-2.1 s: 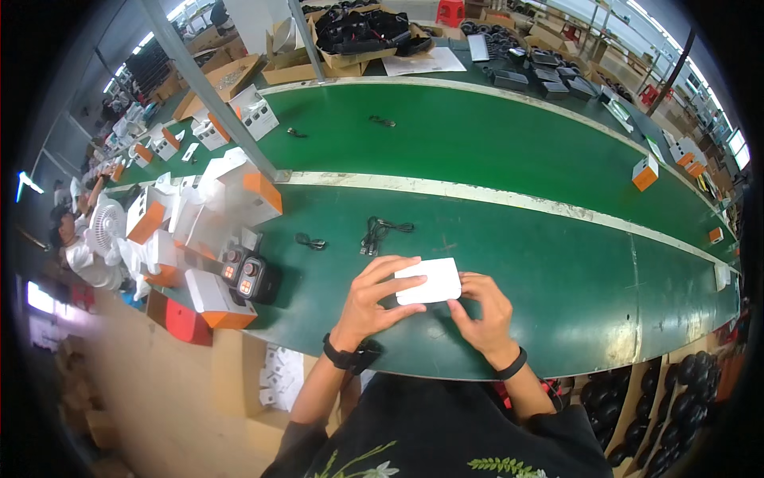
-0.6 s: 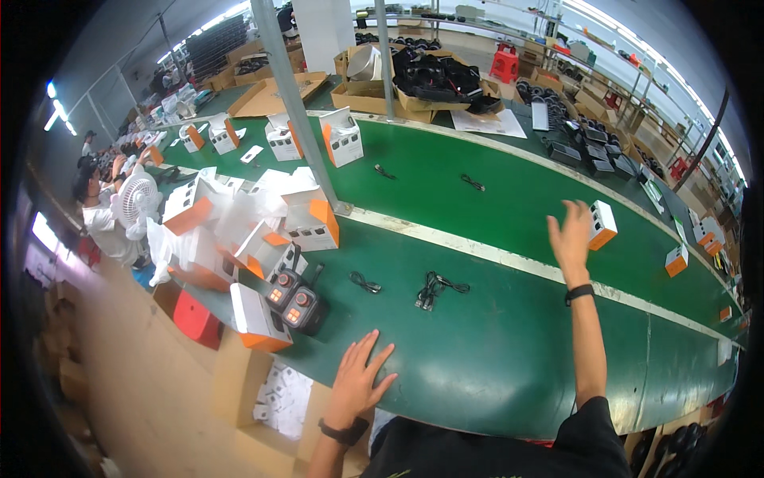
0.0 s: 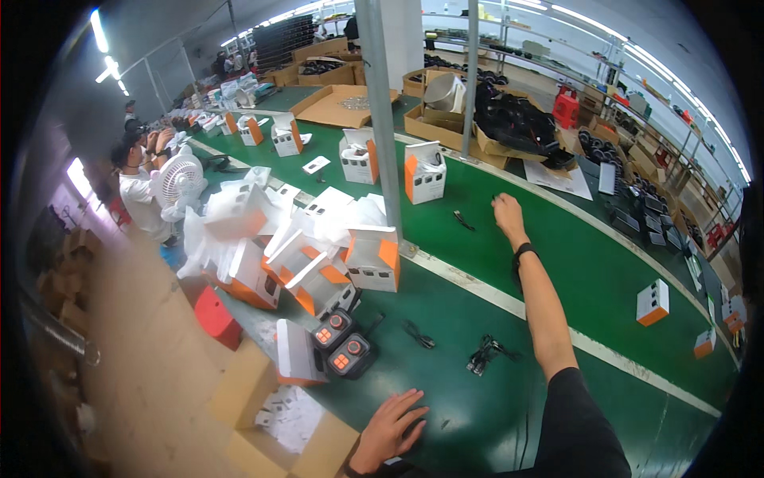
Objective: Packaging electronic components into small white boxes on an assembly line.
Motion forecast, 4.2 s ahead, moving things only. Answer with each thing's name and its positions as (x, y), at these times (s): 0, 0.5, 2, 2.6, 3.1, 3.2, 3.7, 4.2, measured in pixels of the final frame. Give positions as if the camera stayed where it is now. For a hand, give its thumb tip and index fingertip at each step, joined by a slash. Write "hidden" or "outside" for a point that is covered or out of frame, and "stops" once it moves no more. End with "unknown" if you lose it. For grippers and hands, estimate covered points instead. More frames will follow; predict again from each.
white and orange product box: (425, 174) (440, 172) (543, 443) (549, 447) (566, 455) (562, 450) (585, 399) (654, 320)
bundled black USB cable: (494, 198) (456, 160) (502, 414) (504, 413) hidden hidden hidden hidden
left hand: (424, 422)/(428, 408) (417, 419)/(421, 410) (491, 426)/(486, 383) (499, 408)/(503, 389) (489, 436)/(507, 425) (488, 434)/(507, 426) (470, 440)/(485, 406) (432, 417)/(435, 391)
right hand: (495, 199)/(497, 202) (454, 166)/(459, 167) (511, 428)/(511, 420) (511, 438)/(522, 424) (523, 431)/(536, 423) (519, 432)/(525, 424) (554, 393)/(580, 380) (532, 252)/(541, 238)

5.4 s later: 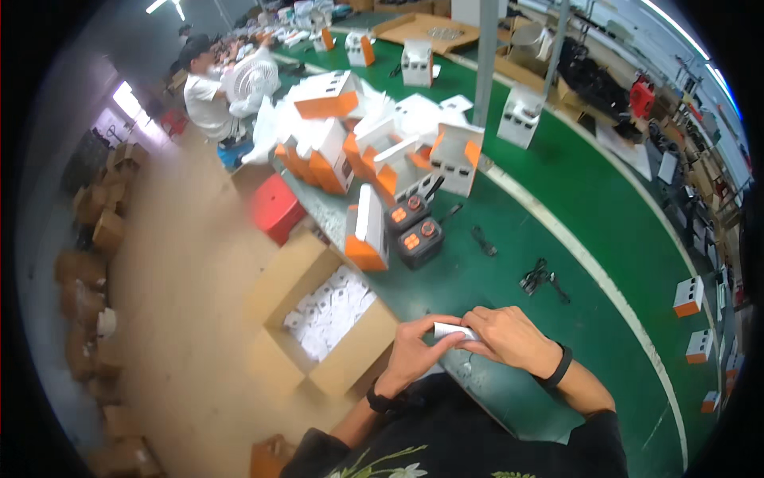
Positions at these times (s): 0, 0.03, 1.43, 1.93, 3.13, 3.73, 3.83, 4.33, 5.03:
white and orange product box: (521, 117) (521, 117) (521, 117) (560, 132) (566, 348) (564, 334) (562, 339) (561, 341) (535, 336)
bundled black USB cable: hidden hidden (721, 325) (712, 315) (525, 329) hidden hidden hidden hidden
left hand: (460, 340)/(458, 316) (450, 341)/(448, 321) (530, 185)/(509, 143) (541, 155)/(512, 110) (516, 335)/(519, 300) (518, 324)/(524, 300) (516, 336)/(526, 312) (503, 346)/(523, 337) (507, 339)/(525, 331)
right hand: (466, 350)/(470, 323) (467, 350)/(470, 322) (700, 335)/(708, 311) (684, 331)/(689, 320) (534, 348)/(537, 331) (523, 352)/(537, 337) (517, 356)/(529, 342) (527, 354)/(537, 340) (527, 349)/(534, 338)

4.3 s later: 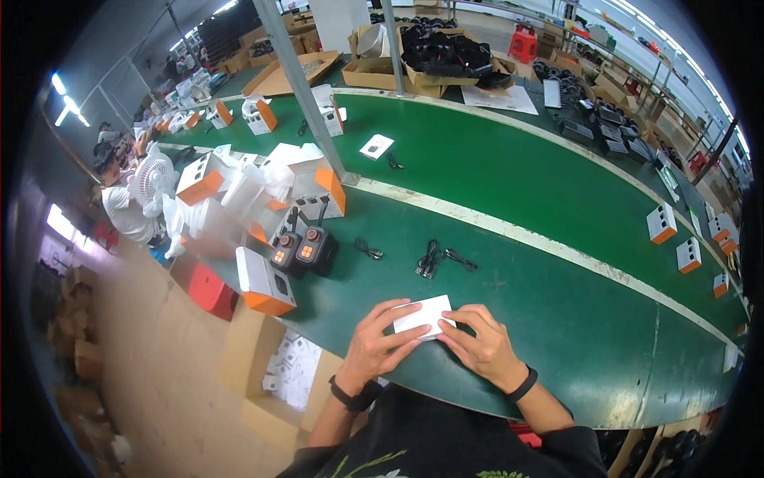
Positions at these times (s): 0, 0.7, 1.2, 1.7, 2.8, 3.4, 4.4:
white and orange product box: (423, 319) (399, 324) (409, 323) (572, 181) (655, 218) stops
white and orange product box: (328, 114) (328, 114) (328, 114) (328, 114) (328, 114) (328, 114) (406, 168)
bundled black USB cable: (394, 161) (394, 161) (394, 161) (394, 161) (394, 161) (441, 184) hidden
small white leaflet: (376, 146) (376, 146) (376, 146) (376, 146) (355, 310) (262, 386) hidden
left hand: (418, 341)/(429, 326) (417, 333)/(429, 319) (423, 343)/(435, 318) (408, 334)/(404, 304) (382, 337)/(373, 316) (276, 392)/(272, 395) (344, 335)/(336, 318)
right hand: (446, 339)/(443, 323) (445, 334)/(441, 322) (439, 343)/(451, 325) (542, 200)/(552, 192) (393, 336)/(382, 305) (454, 188)/(456, 180) (452, 192)/(437, 178)

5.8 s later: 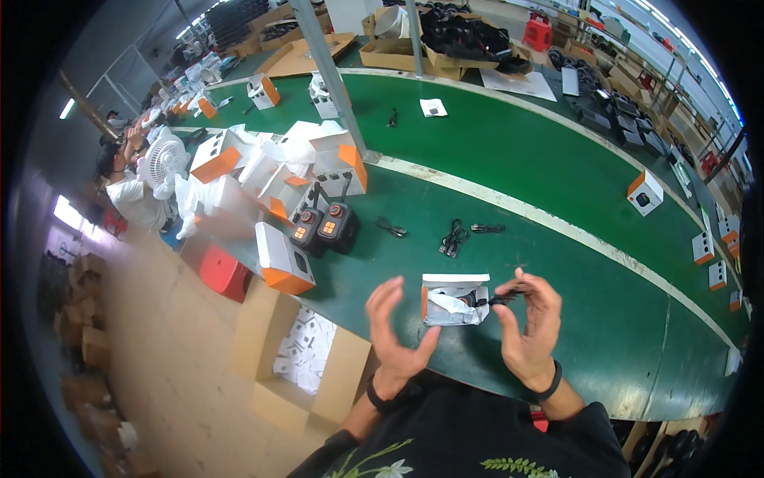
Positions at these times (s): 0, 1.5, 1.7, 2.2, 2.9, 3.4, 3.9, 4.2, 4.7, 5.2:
white and orange product box: (455, 300) (462, 287) (459, 293) (468, 307) (465, 296) (615, 155) stops
bundled black USB cable: (501, 298) (457, 288) (460, 291) hidden hidden hidden hidden hidden hidden hidden
small white leaflet: (433, 108) (433, 108) (433, 108) (433, 108) (433, 108) (433, 108) (493, 134) (515, 150) (398, 308) (281, 371)
left hand: (437, 320)/(400, 286) (439, 291)/(438, 272) (431, 284)/(421, 249) (445, 329)/(452, 304) (441, 331)/(456, 310) (413, 307)/(410, 276) (406, 306)/(403, 289) (403, 296)/(400, 280) (387, 322)/(387, 320) (288, 369)/(285, 371)
right hand: (493, 306)/(515, 282) (472, 325)/(465, 301) (472, 326)/(465, 304) (465, 328)/(480, 306) (465, 326)/(477, 305) (563, 172)/(578, 157) (492, 134)/(508, 127) (518, 157)/(534, 146) (409, 321)/(386, 267) (463, 143)/(475, 129)

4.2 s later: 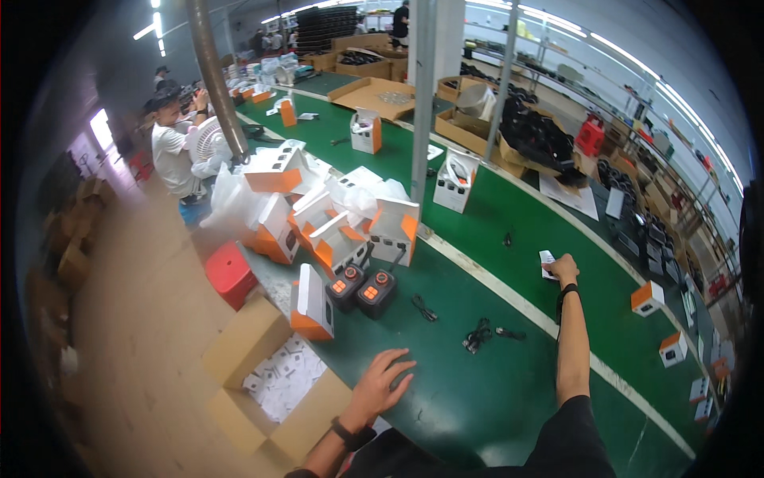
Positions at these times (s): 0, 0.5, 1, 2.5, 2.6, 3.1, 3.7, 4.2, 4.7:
white and orange product box: (455, 182) (455, 182) (455, 182) (475, 408) (476, 409) (477, 416) (500, 416) (482, 446) (461, 453)
bundled black USB cable: (507, 238) (507, 238) (507, 238) (507, 238) (547, 406) (470, 447) (478, 403) hidden hidden
small white leaflet: (548, 264) (411, 390) (252, 393) hidden hidden hidden hidden hidden hidden
left hand: (413, 377)/(416, 363) (393, 398)/(393, 395) (261, 396)/(256, 396) (454, 410)/(454, 378) (453, 406)/(447, 372) (453, 408)/(448, 369) (455, 401)/(460, 380) (449, 437)/(461, 417) (448, 437)/(465, 423)
right hand: (547, 269)/(564, 262) (420, 406)/(416, 353) (503, 243)/(517, 233) (517, 421)/(549, 394) (530, 418)/(546, 404) (471, 454)/(474, 447) (470, 422)/(492, 399) (461, 448)/(486, 428) (463, 437)/(470, 415)

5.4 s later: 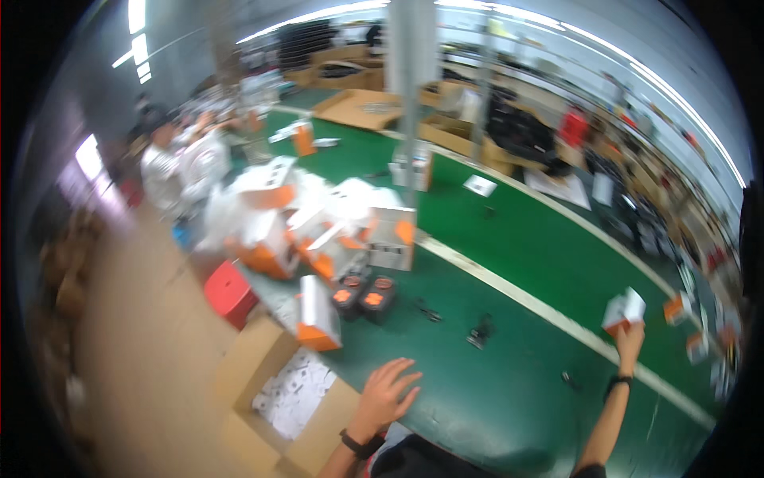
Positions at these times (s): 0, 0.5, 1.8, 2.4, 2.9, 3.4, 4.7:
white and orange product box: (412, 166) (412, 166) (412, 166) (412, 166) (412, 166) (412, 166) (484, 402)
bundled black USB cable: (571, 381) (571, 381) (571, 381) (571, 381) (581, 396) (563, 288) (554, 396)
small white leaflet: (480, 185) (480, 185) (483, 241) (377, 392) hidden hidden hidden
left hand: (418, 390)/(421, 374) (416, 388)/(420, 377) (415, 396)/(415, 378) (354, 418)/(355, 418) (280, 399)/(272, 404) (385, 388)/(381, 375) (475, 404)/(474, 371)
right hand: (624, 327)/(633, 321) (506, 216)/(512, 208) (484, 244)/(488, 238) (452, 435)/(447, 386) (592, 413)/(584, 393) (559, 294)/(558, 289) (536, 405)/(538, 391)

